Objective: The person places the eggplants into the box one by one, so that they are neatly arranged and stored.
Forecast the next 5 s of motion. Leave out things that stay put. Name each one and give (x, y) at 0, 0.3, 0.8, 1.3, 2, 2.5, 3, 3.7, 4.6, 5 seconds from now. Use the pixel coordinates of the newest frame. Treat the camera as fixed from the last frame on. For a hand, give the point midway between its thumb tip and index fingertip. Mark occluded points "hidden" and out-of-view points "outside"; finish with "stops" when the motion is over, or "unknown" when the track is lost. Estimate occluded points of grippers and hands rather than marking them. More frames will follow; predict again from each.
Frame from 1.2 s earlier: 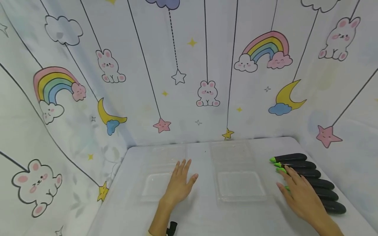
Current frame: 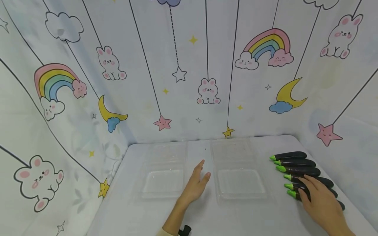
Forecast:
dark purple eggplant with green stem: (312, 199) (312, 199) (312, 199) (315, 201) (313, 199) (312, 197) (310, 192) (302, 184) (282, 177) (275, 175)
left hand: (208, 167) (207, 165) (211, 170) (215, 173) stops
right hand: (303, 186) (306, 189) (308, 195) (315, 200) (320, 204) (319, 203) (316, 197) (309, 185) (291, 177) (285, 175)

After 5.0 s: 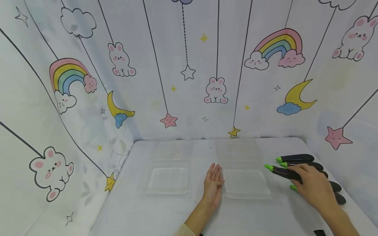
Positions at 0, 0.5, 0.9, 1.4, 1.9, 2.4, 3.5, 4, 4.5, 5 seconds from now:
dark purple eggplant with green stem: (291, 174) (286, 173) (280, 171) (274, 169) (269, 167) (262, 166) (251, 166) (247, 168) (245, 169) (245, 170)
right hand: (293, 177) (287, 175) (282, 172) (276, 171) (271, 169) (264, 167) (253, 166) (250, 168) (249, 170) (248, 171)

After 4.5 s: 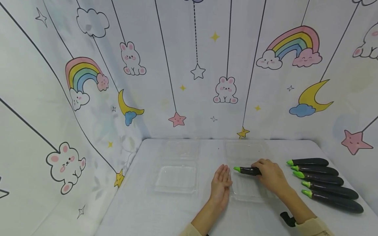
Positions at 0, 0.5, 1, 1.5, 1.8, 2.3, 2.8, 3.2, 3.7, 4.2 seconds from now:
right hand: (258, 172) (257, 173) (258, 174) (259, 174) (260, 174) (265, 174) (273, 174) (282, 178) (290, 180) (301, 185)

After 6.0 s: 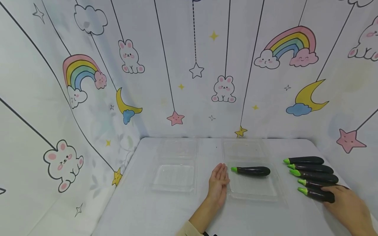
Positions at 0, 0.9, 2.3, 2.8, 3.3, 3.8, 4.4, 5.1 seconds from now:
dark purple eggplant with green stem: (327, 196) (326, 195) (317, 183) (312, 179) (306, 176) (297, 174) (289, 173) (282, 172)
right hand: (329, 199) (329, 200) (320, 186) (314, 181) (307, 178) (299, 177) (291, 175) (283, 174)

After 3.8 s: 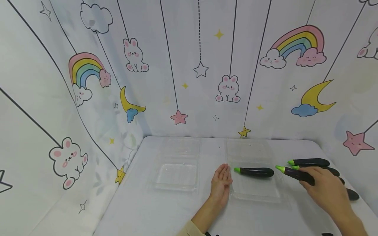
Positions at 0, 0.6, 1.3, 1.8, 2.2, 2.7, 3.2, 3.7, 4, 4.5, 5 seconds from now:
dark purple eggplant with green stem: (304, 176) (296, 175) (288, 173) (283, 173) (277, 173) (270, 173) (264, 174) (261, 176) (260, 176) (259, 177) (258, 179)
right hand: (304, 179) (296, 177) (287, 176) (281, 176) (276, 175) (269, 174) (264, 176) (260, 178) stops

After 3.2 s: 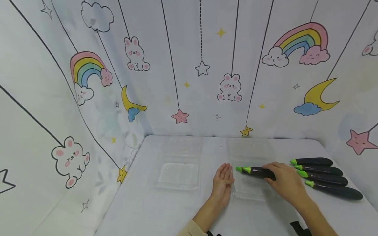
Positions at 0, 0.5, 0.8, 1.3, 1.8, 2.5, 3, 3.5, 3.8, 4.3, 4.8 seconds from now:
dark purple eggplant with green stem: (266, 173) (263, 175) (262, 176) (261, 177) (260, 178) stops
right hand: (266, 175) (262, 178) (261, 178) (261, 178) (261, 180) (263, 181) (267, 179) (273, 179) (276, 178) (288, 178) (300, 179)

